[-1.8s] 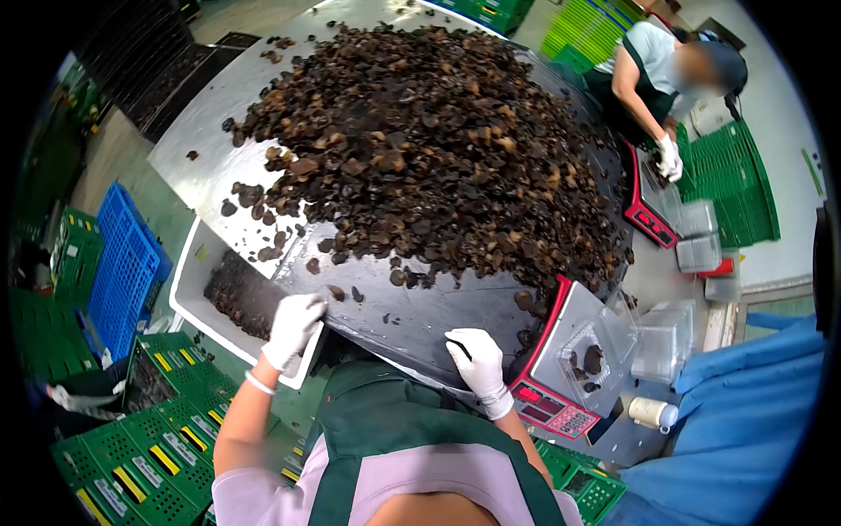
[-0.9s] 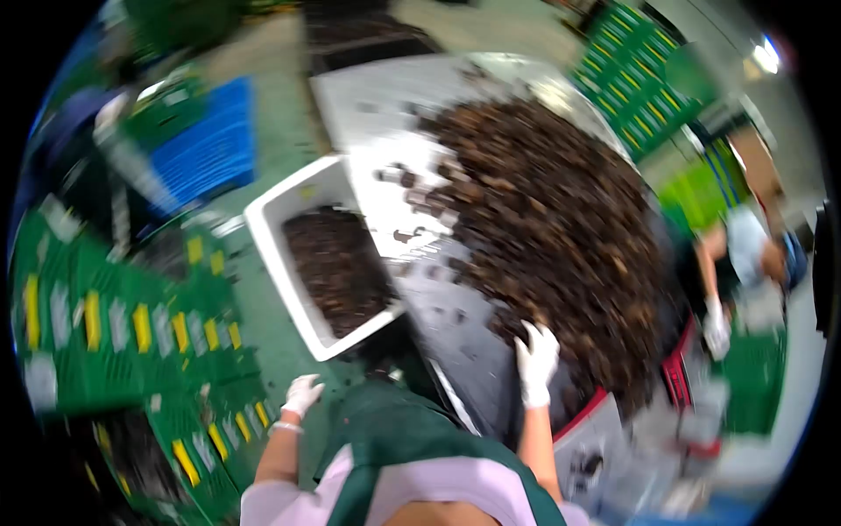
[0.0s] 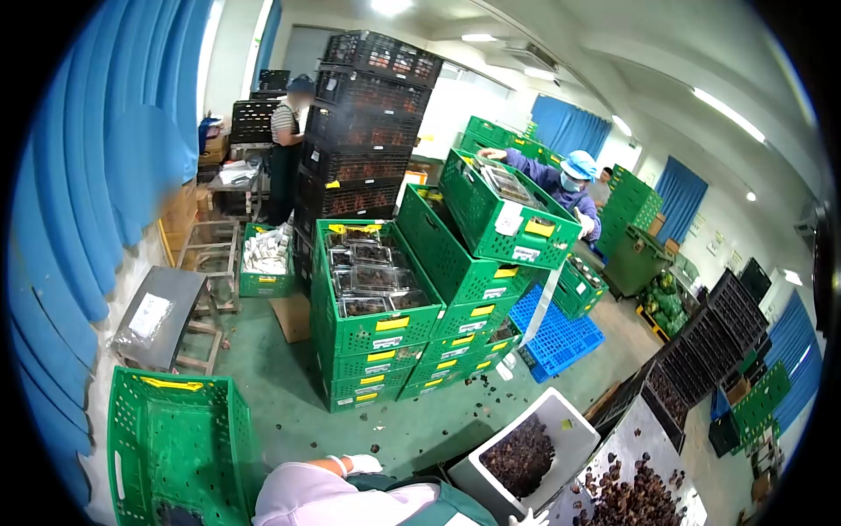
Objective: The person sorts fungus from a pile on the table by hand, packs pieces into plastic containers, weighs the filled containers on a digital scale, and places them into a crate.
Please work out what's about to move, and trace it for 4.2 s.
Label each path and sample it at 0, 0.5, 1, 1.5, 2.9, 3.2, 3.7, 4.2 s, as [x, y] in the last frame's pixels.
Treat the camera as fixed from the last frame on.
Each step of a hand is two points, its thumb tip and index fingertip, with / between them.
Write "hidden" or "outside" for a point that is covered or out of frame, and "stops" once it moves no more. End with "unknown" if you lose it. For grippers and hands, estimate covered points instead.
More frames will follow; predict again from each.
left hand: [384, 473]/[381, 471] [392, 460]/[387, 458] [386, 456]/[379, 455] [567, 495]/[575, 493] outside outside outside outside
right hand: [513, 512]/[531, 507] [512, 514]/[534, 509] [508, 516]/[530, 511] [543, 521]/[556, 521] outside outside outside unknown

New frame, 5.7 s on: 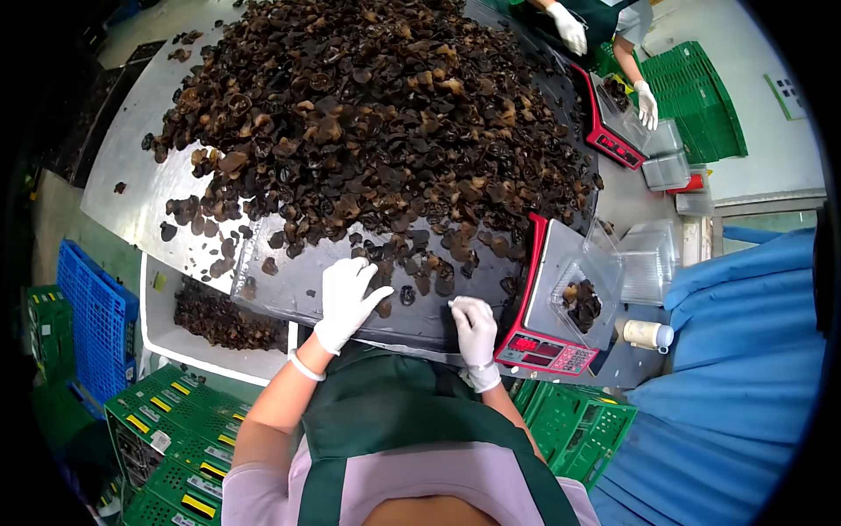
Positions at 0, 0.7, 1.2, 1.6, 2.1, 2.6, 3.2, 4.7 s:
handful of dark brown fungus: hidden [460, 286] [464, 270] [465, 273] [468, 286] [455, 291] [445, 287] [443, 282]
left hand: [386, 291]/[375, 271] [311, 309]/[305, 299] [334, 274]/[330, 258] [369, 261]/[366, 255] [300, 295]/[305, 293] [387, 319]/[386, 301] [383, 278]/[376, 260] [378, 296]/[378, 285]
right hand: [454, 311]/[456, 306] [461, 268]/[451, 266] [468, 261]/[458, 249] [450, 270]/[454, 256] [470, 278]/[465, 260] [445, 297]/[447, 282] [435, 286]/[435, 280] [452, 267]/[436, 255]

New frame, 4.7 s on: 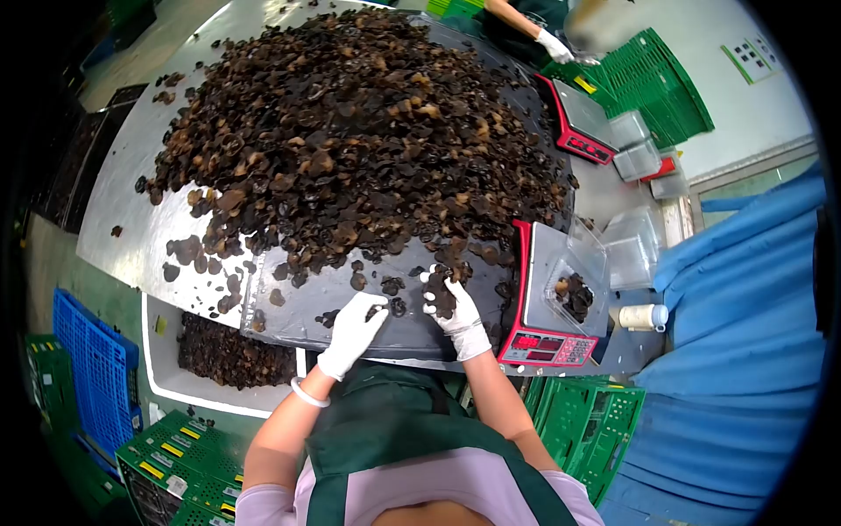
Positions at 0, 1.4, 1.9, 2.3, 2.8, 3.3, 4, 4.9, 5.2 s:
handful of dark brown fungus: [442, 295] [577, 293] stops
left hand: [384, 314]/[383, 303] [576, 266]/[575, 254] [574, 306]/[577, 289] [344, 320]/[334, 310] [253, 310]/[242, 304] [273, 285]/[262, 282] [262, 329]/[253, 320] [209, 316]/[198, 301] [176, 288]/[158, 275]
right hand: [449, 278]/[433, 269] [622, 286]/[616, 282] [618, 294]/[614, 288] [517, 296]/[511, 293] [409, 312]/[421, 321] [410, 299]/[420, 313] [415, 304]/[420, 318] [410, 304]/[421, 317] [406, 305]/[414, 316]

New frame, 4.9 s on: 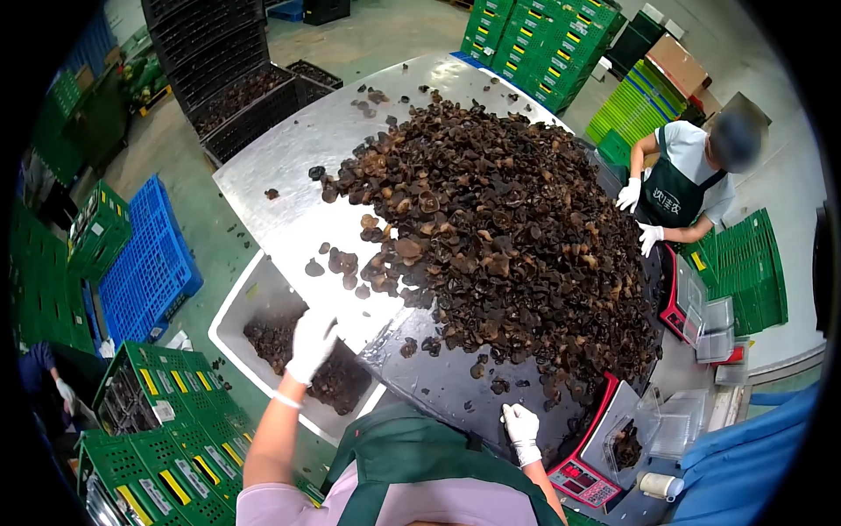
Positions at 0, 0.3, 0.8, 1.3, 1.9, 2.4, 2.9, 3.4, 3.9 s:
handful of brown fungus caps: hidden hidden hidden hidden hidden hidden hidden [533, 447] [545, 461]
left hand: [339, 329]/[336, 311] [321, 288]/[309, 266] [404, 249]/[396, 234] [480, 276]/[473, 259] [574, 323]/[581, 301] [513, 386]/[523, 372] [474, 392]/[490, 371] [472, 389]/[490, 375] [522, 428]/[529, 419]
right hand: [504, 405]/[506, 419] [503, 405]/[503, 416] [479, 290]/[490, 225] [494, 308]/[500, 264] [569, 346]/[593, 329] [603, 370]/[593, 355] [559, 418]/[568, 406] [558, 451]/[559, 445] [548, 461]/[549, 447]

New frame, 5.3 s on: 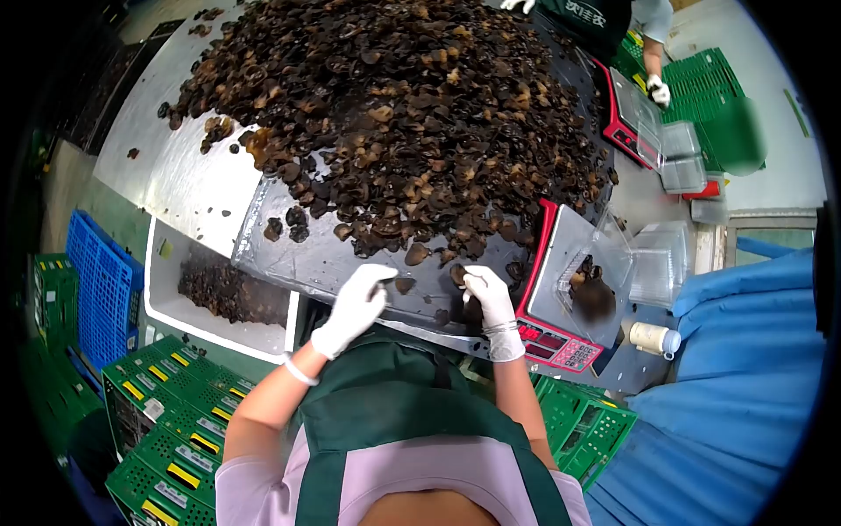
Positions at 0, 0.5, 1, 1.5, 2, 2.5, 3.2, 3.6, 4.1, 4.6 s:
handful of brown fungus caps: [464, 289] [433, 277] [399, 264] [435, 280] [527, 301] [606, 294] [594, 291] stops
left hand: [383, 289]/[391, 272] [342, 311]/[349, 288] [308, 270]/[327, 254] [424, 279]/[425, 248] [514, 289]/[517, 282] [596, 291]/[609, 269] [401, 297]/[400, 287] [472, 289]/[476, 275] [606, 292]/[610, 279] [621, 289]/[618, 283]
right hand: [463, 281]/[460, 270] [362, 257]/[356, 227] [403, 242]/[386, 229] [459, 260]/[442, 243] [543, 294]/[543, 280] [645, 303]/[634, 290] [647, 316]/[650, 306] [601, 291]/[610, 272] [614, 297]/[623, 286] [616, 295]/[628, 283]

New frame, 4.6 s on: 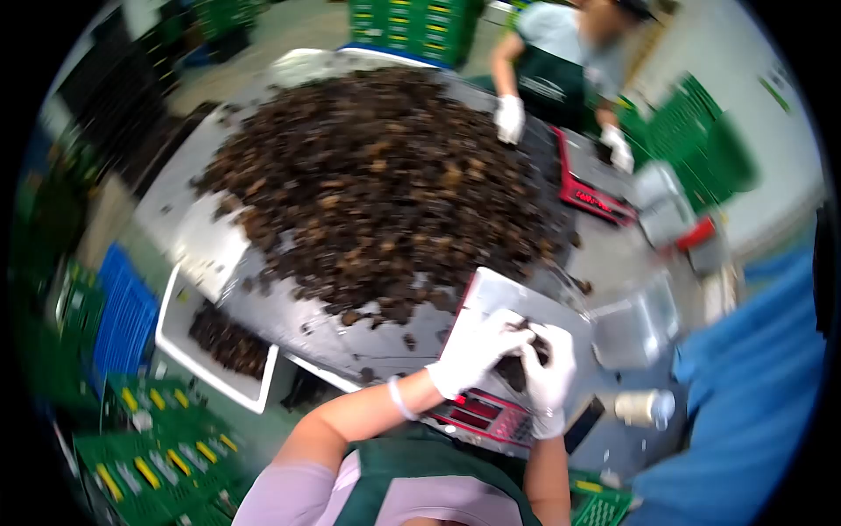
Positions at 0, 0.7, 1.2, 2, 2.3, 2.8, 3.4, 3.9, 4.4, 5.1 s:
left hand: [524, 337]/[526, 332] [317, 319]/[323, 313] [239, 285]/[234, 273] [231, 272]/[244, 272] [194, 285]/[204, 284] [230, 308]/[241, 311] [207, 284]/[205, 274] [247, 232]/[246, 230] [173, 306]/[167, 296] [254, 291]/[253, 281]
right hand: [525, 346]/[535, 329] [400, 344]/[407, 329] [258, 292]/[256, 265] [290, 271]/[278, 282] [287, 255]/[287, 237] [252, 259]/[259, 249] [257, 253]/[258, 237] [280, 245]/[280, 237] [277, 269]/[278, 249] [278, 264]/[281, 252]

